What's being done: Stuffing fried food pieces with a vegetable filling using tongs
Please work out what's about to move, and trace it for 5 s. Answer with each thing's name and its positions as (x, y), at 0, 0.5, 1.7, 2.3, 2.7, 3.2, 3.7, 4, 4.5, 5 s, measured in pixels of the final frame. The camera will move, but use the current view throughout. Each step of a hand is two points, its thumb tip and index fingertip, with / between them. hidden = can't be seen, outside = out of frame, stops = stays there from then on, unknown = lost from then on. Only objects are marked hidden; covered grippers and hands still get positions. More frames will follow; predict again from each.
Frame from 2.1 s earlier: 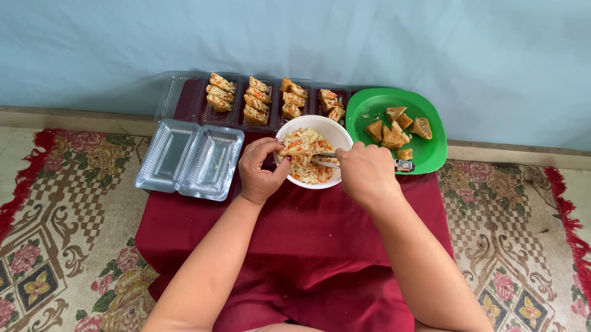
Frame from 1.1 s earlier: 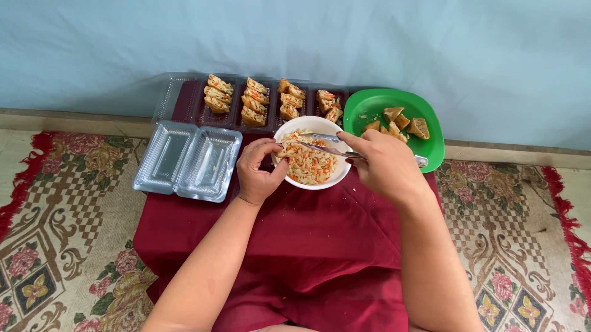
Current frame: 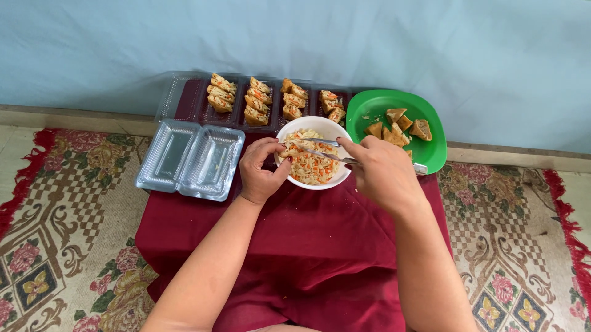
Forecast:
metal tongs: (360, 158) (363, 158) (363, 155) (354, 158) (376, 162) (365, 151) (362, 143) (358, 145) (384, 151) (378, 151)
right hand: (359, 168)/(342, 142) (361, 169)/(344, 140) (360, 166)/(347, 141) (347, 168)/(335, 148) (373, 169)/(357, 147) (358, 159)/(346, 130) (346, 136)/(342, 131) (349, 144)/(339, 139) (380, 155)/(361, 139) (370, 152)/(351, 136)

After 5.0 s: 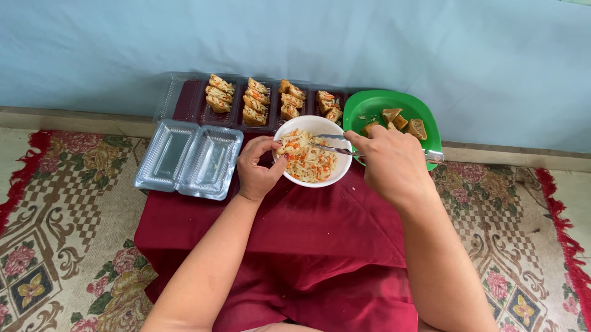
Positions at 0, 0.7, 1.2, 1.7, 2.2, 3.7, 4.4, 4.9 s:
metal tongs: (376, 149) (363, 147) (359, 146) (362, 155) (353, 153) stops
left hand: (287, 155)/(278, 149) (287, 156)/(278, 149) (288, 156)/(278, 149) (288, 155)/(278, 147) (291, 156)/(280, 151) (302, 163)/(298, 157) (297, 159)/(287, 151) (295, 156)/(287, 150)
right hand: (368, 151)/(349, 135) (356, 155)/(343, 132) (350, 152)/(336, 131) (353, 164)/(347, 140) (304, 159)/(301, 127) (303, 156)/(304, 149) (304, 153)/(307, 144) (311, 146)/(307, 140)

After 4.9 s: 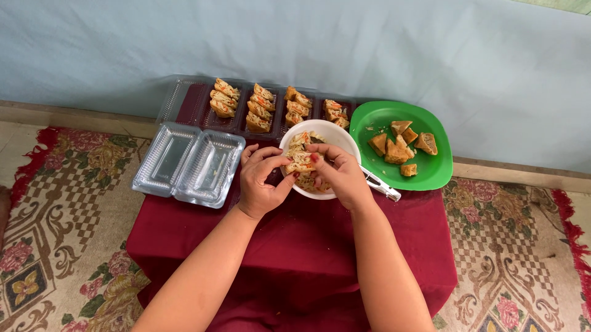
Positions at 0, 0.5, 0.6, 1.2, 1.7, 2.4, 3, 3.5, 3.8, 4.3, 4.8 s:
left hand: (297, 170)/(288, 164) (297, 170)/(287, 163) (297, 170)/(288, 164) (298, 171)/(289, 165) (301, 175)/(291, 169) (303, 180)/(302, 175) (295, 174)/(294, 166) (297, 177)/(303, 170) (296, 177)/(300, 167) (302, 175)/(293, 168) (293, 169)/(285, 166)
right hand: (314, 159)/(311, 152) (322, 155)/(314, 149) (319, 156)/(313, 150) (316, 155)/(312, 156) (312, 164)/(311, 158) (319, 158)/(311, 158) (329, 153)/(313, 152) (324, 167)/(312, 155) (324, 159)/(313, 157) (317, 166)/(316, 157) (340, 169)/(342, 141)

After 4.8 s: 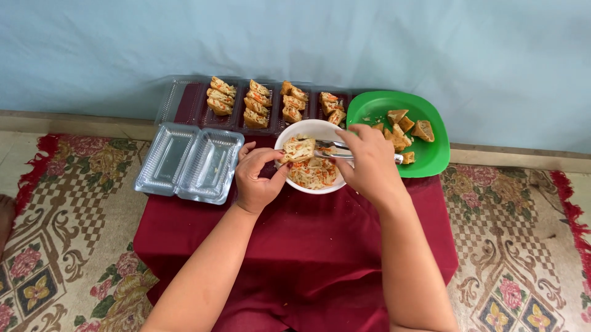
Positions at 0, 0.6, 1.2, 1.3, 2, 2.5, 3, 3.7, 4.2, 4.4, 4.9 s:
metal tongs: (355, 153) (361, 171) (353, 183) (353, 183) (374, 181) (363, 169) (366, 159) (361, 162) (364, 162) (363, 159) (363, 165)
fried tofu piece with vegetable filling: (296, 152) (285, 148) (289, 160) stops
left hand: (291, 161)/(282, 158) (276, 160)/(268, 150) (280, 173)/(273, 171) (280, 172)/(274, 171) (282, 172)/(277, 169) stops
right hand: (337, 159)/(337, 132) (357, 183)/(351, 161) (353, 186)/(344, 173) (351, 185)/(343, 172) (371, 189)/(364, 169) (360, 176)/(351, 161) (363, 168)/(350, 154) (359, 168)/(348, 154) (361, 169)/(348, 154) (360, 162)/(348, 151) (356, 169)/(343, 157)

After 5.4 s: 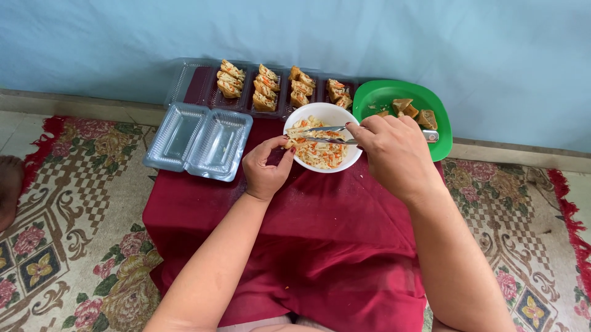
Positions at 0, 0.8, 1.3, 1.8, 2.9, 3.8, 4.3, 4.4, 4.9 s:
metal tongs: (368, 136) (382, 138) (365, 139) (384, 133) (370, 143) (373, 138) (373, 138) (377, 136) (372, 135)
right hand: (361, 137)/(350, 130) (379, 140)/(368, 125) (359, 144)/(353, 128) (382, 135)/(370, 119) (368, 149)/(352, 132) (369, 143)/(354, 126) (370, 145)/(356, 126) (372, 145)/(359, 124) (367, 140)/(355, 122)

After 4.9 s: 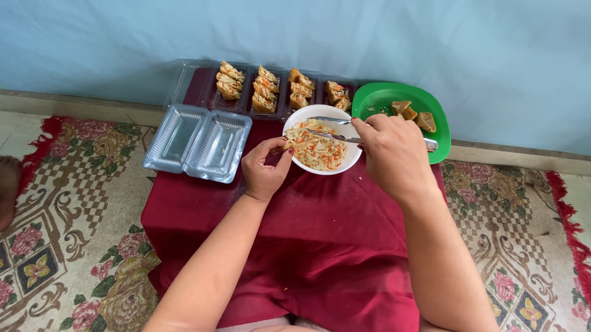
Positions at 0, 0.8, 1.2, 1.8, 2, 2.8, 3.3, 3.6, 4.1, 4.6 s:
metal tongs: (371, 136) (366, 139) (372, 145) (379, 136) (369, 138) (363, 143) (381, 137) (366, 140) (351, 141) (352, 140)
right hand: (366, 141)/(354, 123) (362, 143)/(350, 124) (369, 150)/(360, 137) (377, 141)/(368, 123) (368, 144)/(356, 125) (353, 149)/(349, 134) (379, 138)/(366, 124) (365, 144)/(352, 128) (342, 148)/(335, 131) (314, 154)/(309, 137)

